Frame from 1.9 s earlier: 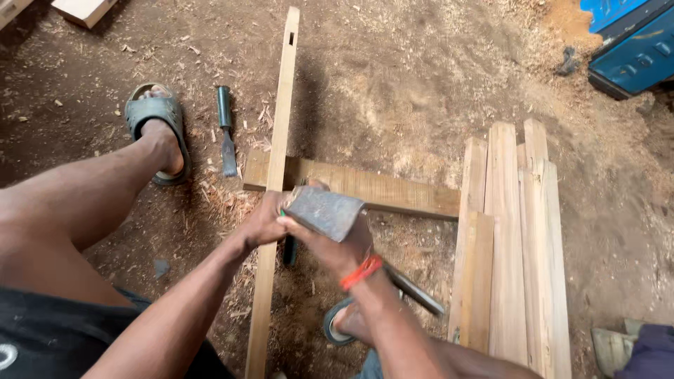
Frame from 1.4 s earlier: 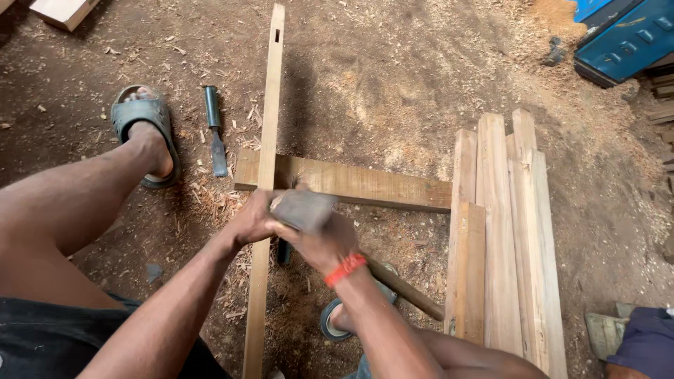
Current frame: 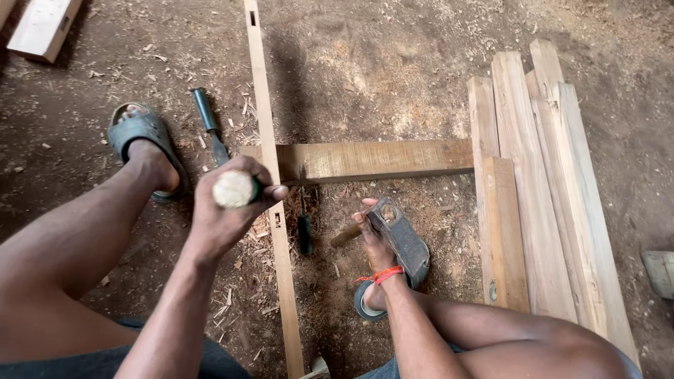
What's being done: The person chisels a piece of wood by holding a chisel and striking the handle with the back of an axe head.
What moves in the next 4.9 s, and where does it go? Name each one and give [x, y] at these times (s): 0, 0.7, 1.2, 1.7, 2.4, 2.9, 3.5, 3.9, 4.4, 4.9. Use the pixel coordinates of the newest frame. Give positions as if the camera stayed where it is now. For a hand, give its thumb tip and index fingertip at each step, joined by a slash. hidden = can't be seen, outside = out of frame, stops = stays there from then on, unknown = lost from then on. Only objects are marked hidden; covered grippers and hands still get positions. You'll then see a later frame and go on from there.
steel axe head with wooden handle: [400, 237] [398, 238] [401, 239] [393, 241] [298, 245] [393, 237] [400, 217] [403, 230] [401, 231] [347, 243]
green-handled chisel with long thick blade: [240, 191] [231, 205] [223, 207] [247, 231] [253, 256] [279, 207] [275, 167] [235, 198] [244, 201] [247, 233]
left hand: [283, 193]/[266, 188] [285, 188]/[272, 184] [288, 187]/[273, 179] [302, 192]/[290, 184] [286, 224]/[283, 209] [306, 215]/[292, 213] [297, 183]/[281, 182] [290, 183]/[272, 180] [292, 185]/[274, 183] [300, 212]/[289, 196]
right hand: [357, 219]/[367, 203] [355, 221]/[365, 205] [355, 220]/[366, 204] [348, 226]/[361, 204] [257, 248]/[285, 179] [309, 240]/[352, 158] [330, 217]/[350, 167] [325, 232]/[352, 179] [322, 236]/[350, 176] [276, 237]/[309, 171]

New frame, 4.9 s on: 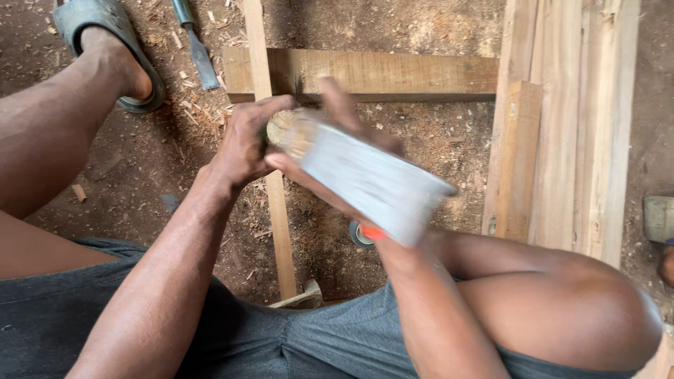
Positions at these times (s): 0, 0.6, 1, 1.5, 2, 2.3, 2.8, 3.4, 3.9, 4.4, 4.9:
steel axe head with wooden handle: [369, 179] [318, 138] [303, 136] [317, 128] [282, 118] [396, 140] [425, 150] [431, 156] [433, 157] [422, 157] [419, 158]
green-handled chisel with long thick blade: [277, 130] hidden hidden hidden [257, 132] [264, 118] [257, 143] [123, 207] stops
dark green-handled chisel with short flat blade: [303, 155] [303, 155] [303, 155] [303, 155] [303, 155] [303, 155] [303, 155] [303, 155] [308, 140] outside [196, 72]
left hand: [310, 143]/[298, 121] [292, 136]/[287, 113] [288, 132]/[287, 105] [287, 141]/[281, 103] [285, 132]/[282, 120] [307, 131]/[292, 122] [269, 150]/[274, 146] [277, 155]/[288, 152] [309, 172]/[317, 162] [238, 14]/outside [247, 70]/[231, 77]
right hand: [285, 167]/[329, 87] [248, 150]/[280, 66] [250, 135]/[277, 54] [253, 144]/[271, 83] [251, 145]/[269, 105] [317, 140]/[337, 116] [389, 125]/[402, 112] [393, 127]/[402, 114] [397, 135]/[403, 120] [381, 136]/[390, 121] [375, 137]/[386, 120]

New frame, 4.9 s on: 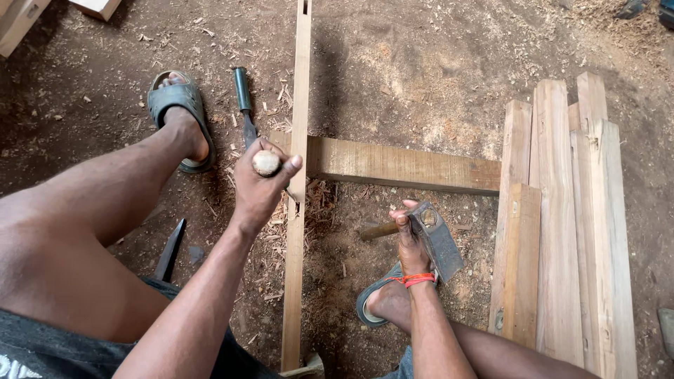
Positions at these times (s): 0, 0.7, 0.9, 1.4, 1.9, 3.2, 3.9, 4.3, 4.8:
steel axe head with wooden handle: [437, 240] [435, 239] [436, 239] [434, 237] [431, 238] [332, 193] [334, 188] [329, 203] [321, 210]
dark green-handled chisel with short flat blade: [274, 172] [282, 187] [282, 187] [283, 188] [292, 191] hidden hidden hidden hidden
left hand: [299, 159]/[285, 163] [302, 174]/[292, 180] [302, 175]/[292, 181] [302, 174]/[292, 181] [311, 182]/[302, 187] [328, 203]/[325, 180] [329, 203]/[328, 178] [324, 208]/[324, 189] [327, 222]/[329, 194]
right hand: [398, 218]/[407, 202] [395, 218]/[404, 202] [394, 218]/[403, 202] [393, 219]/[403, 202] [388, 220]/[399, 203] [285, 206]/[311, 167] [285, 215]/[300, 179] [290, 217]/[306, 184] [295, 222]/[308, 192]

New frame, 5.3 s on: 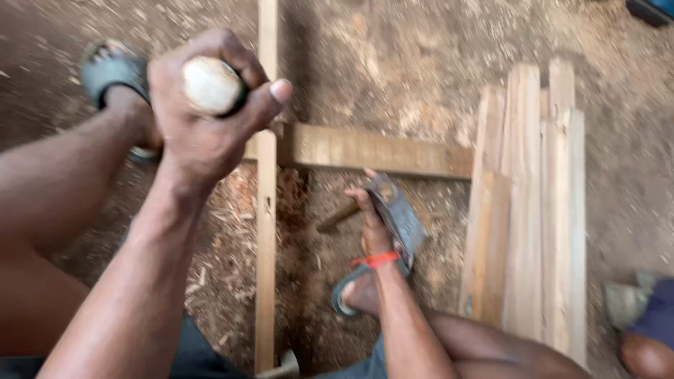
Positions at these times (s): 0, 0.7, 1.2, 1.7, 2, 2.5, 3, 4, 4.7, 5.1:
steel axe head with wooden handle: [398, 214] [404, 217] [398, 216] [314, 204] [342, 190] [359, 166] [329, 196] [384, 228] stops
dark green-handled chisel with short flat blade: [221, 93] [250, 172] [254, 179] [261, 183] [264, 185] [269, 187] [272, 196] [285, 168] [278, 166] [278, 165]
left hand: [268, 99]/[253, 109] [279, 159]/[268, 168] [287, 173]/[273, 179] [296, 188]/[292, 178] [299, 198]/[297, 179] [289, 199]/[294, 197] [297, 214]/[297, 190] [301, 173]/[290, 151] [310, 176]/[296, 162] [305, 177]/[295, 161]
right hand: [362, 201]/[372, 177] [368, 199]/[375, 177] [362, 201]/[371, 174] [250, 212]/[277, 150] [244, 218]/[265, 158] [266, 195]/[256, 186] [269, 218]/[290, 182] [344, 217]/[351, 185] stops

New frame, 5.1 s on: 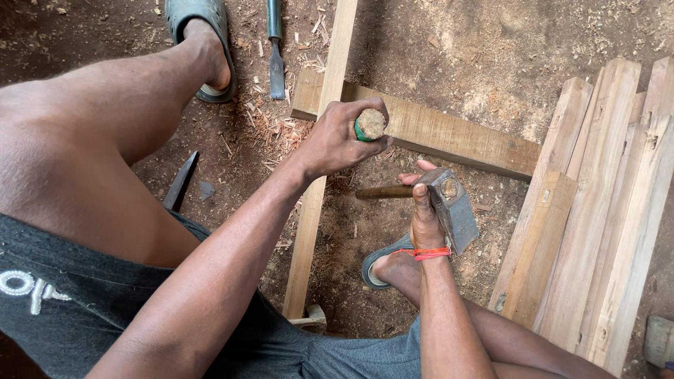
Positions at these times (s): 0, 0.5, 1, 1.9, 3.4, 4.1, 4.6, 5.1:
steel axe head with wooden handle: [454, 208] [453, 207] [452, 205] [510, 142] [452, 185] [446, 186] stops
dark green-handled chisel with short flat blade: [364, 127] [371, 143] [369, 132] [367, 129] [376, 154] [369, 130] stops
left hand: [389, 145]/[382, 126] [386, 160]/[388, 140] [386, 149]/[380, 138] [379, 150]/[379, 132] [396, 171]/[384, 161] [386, 147]/[387, 131] stops
right hand: [416, 190]/[422, 163] [416, 189]/[422, 162] [414, 187]/[423, 160] [386, 138]/[433, 88] [412, 163]/[425, 141] [405, 165]/[416, 143] stops

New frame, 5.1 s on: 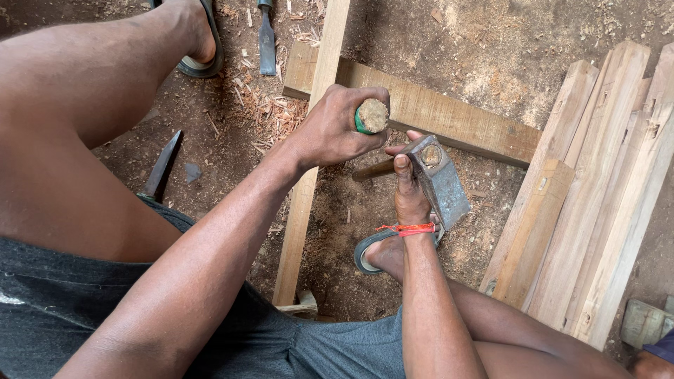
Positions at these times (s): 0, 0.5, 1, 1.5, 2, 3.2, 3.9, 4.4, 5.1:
steel axe head with wooden handle: [441, 180] [441, 178] [474, 168] [489, 177] [489, 177] [505, 180] [505, 173] [474, 135] [487, 114]
dark green-handled chisel with short flat blade: [365, 119] [367, 117] [363, 112] [367, 116] [369, 117] [370, 114] [372, 118] [364, 115] [348, 126]
left hand: [386, 136]/[383, 121] [383, 135]/[383, 115] [385, 129]/[381, 112] [387, 132]/[388, 109] [386, 135]/[388, 111] [390, 131]/[391, 107] [389, 135]/[390, 114] [376, 135]/[391, 105] [365, 137]/[372, 116]
right hand: [398, 158]/[410, 132] [397, 157]/[412, 130] [400, 146]/[439, 99] [404, 152]/[453, 101] [403, 155]/[451, 99] [407, 159]/[466, 94] [400, 154]/[461, 89] [372, 134]/[415, 91] [368, 118]/[404, 81]

